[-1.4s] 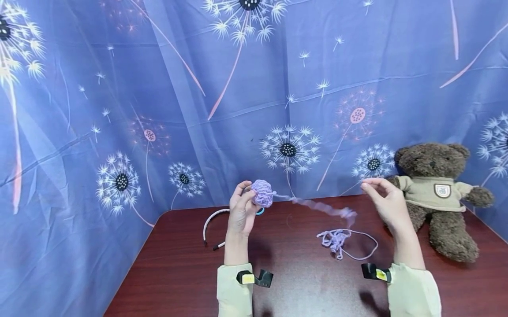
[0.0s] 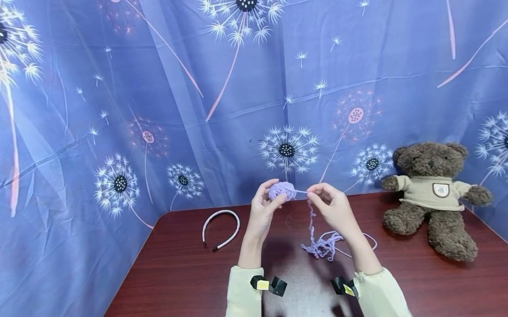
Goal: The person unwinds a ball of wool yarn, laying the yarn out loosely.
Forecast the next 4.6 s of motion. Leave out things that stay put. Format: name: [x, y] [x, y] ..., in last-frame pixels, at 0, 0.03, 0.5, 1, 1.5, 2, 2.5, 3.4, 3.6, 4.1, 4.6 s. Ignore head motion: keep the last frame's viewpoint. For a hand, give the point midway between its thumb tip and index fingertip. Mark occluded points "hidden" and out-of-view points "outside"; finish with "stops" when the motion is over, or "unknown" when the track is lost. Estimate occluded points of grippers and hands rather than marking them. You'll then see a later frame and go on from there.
purple yarn ball: [283, 192] [281, 192] [271, 195] [260, 189] [250, 187] [250, 187] [248, 190] [287, 196] [285, 196] [265, 192] [255, 195]
left hand: [284, 189] [283, 188] [275, 188] [264, 185] [252, 183] [250, 185] [246, 185] [286, 191] [287, 190] [266, 187] [253, 191]
right hand: [310, 193] [312, 193] [331, 185] [352, 180] [365, 178] [383, 178] [397, 179] [302, 191] [303, 193] [324, 186] [345, 180]

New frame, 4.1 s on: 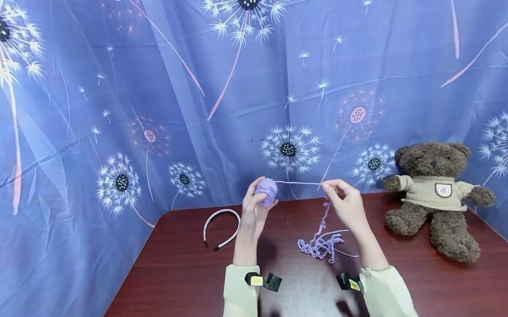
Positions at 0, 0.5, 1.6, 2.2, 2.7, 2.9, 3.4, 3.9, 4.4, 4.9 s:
purple yarn ball: [267, 191] [257, 194] [255, 193] [253, 192] [280, 197] [287, 198] [287, 197] [265, 191] [252, 192] [241, 192]
left hand: [268, 187] [255, 190] [262, 188] [260, 191] [287, 195] [294, 197] [294, 196] [267, 185] [252, 183] [242, 184]
right hand: [326, 186] [347, 180] [378, 178] [384, 183] [330, 189] [306, 198] [304, 201] [316, 196] [335, 190] [373, 183]

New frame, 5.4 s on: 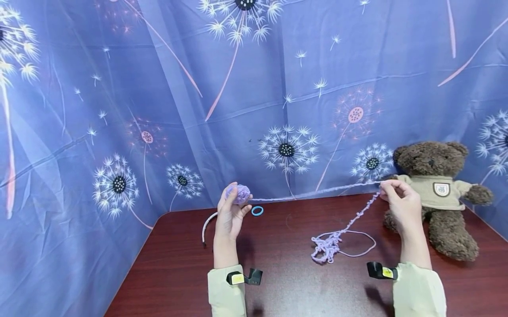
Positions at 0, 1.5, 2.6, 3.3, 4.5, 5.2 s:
purple yarn ball: [240, 195] [275, 200] [271, 198] [255, 198] [243, 199] [246, 199]
left hand: [239, 185] [277, 191] [271, 190] [255, 188] [240, 189] [244, 189]
right hand: [385, 183] [302, 195] [317, 196] [360, 183] [413, 185] [401, 185]

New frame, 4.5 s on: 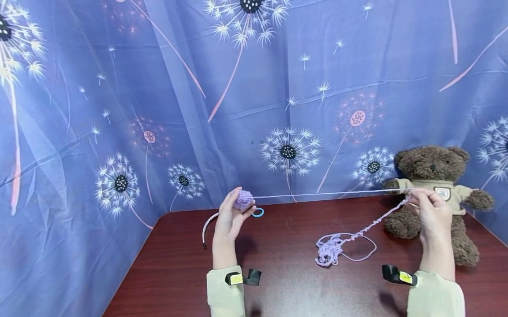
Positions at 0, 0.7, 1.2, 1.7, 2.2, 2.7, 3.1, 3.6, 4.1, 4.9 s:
purple yarn ball: [245, 200] [247, 200] [265, 202] [284, 205] [285, 207] [279, 205] [266, 203] [255, 202] [255, 200] [269, 202]
left hand: [242, 190] [246, 190] [263, 192] [284, 194] [286, 196] [280, 195] [266, 193] [255, 192] [254, 190] [269, 192]
right hand: [414, 189] [402, 188] [348, 186] [298, 206] [298, 210] [310, 204] [329, 196] [367, 189] [381, 189] [337, 192]

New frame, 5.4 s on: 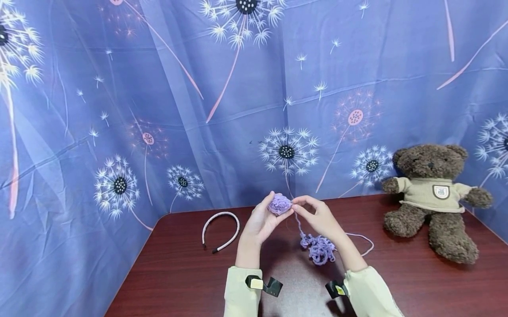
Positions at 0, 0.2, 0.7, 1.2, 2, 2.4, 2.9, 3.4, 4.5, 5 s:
purple yarn ball: [280, 204] [281, 204] [281, 207] [265, 207] [248, 205] [248, 205] [241, 205] [242, 204] [274, 208] [278, 209]
left hand: [280, 193] [282, 194] [282, 196] [264, 197] [246, 195] [246, 195] [240, 195] [239, 194] [274, 197] [279, 199]
right hand: [295, 205] [295, 207] [301, 205] [313, 199] [354, 189] [372, 188] [384, 187] [392, 188] [302, 201] [295, 211]

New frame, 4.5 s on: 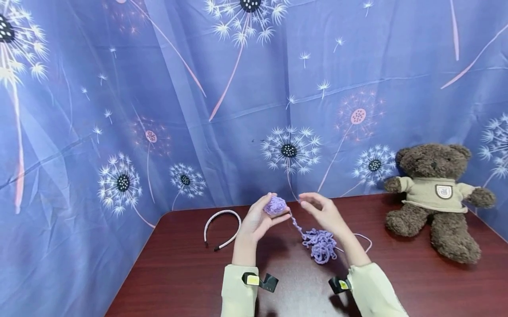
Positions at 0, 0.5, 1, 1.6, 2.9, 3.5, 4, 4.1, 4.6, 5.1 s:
purple yarn ball: [276, 207] [280, 208] [276, 206] [263, 202] [253, 200] [250, 199] [251, 198] [254, 197] [278, 200] [280, 202]
left hand: [276, 195] [281, 197] [274, 198] [262, 194] [257, 197] [256, 199] [257, 198] [261, 198] [285, 200] [287, 199]
right hand: [304, 200] [297, 209] [315, 199] [332, 194] [386, 187] [392, 188] [374, 188] [362, 188] [297, 200] [296, 202]

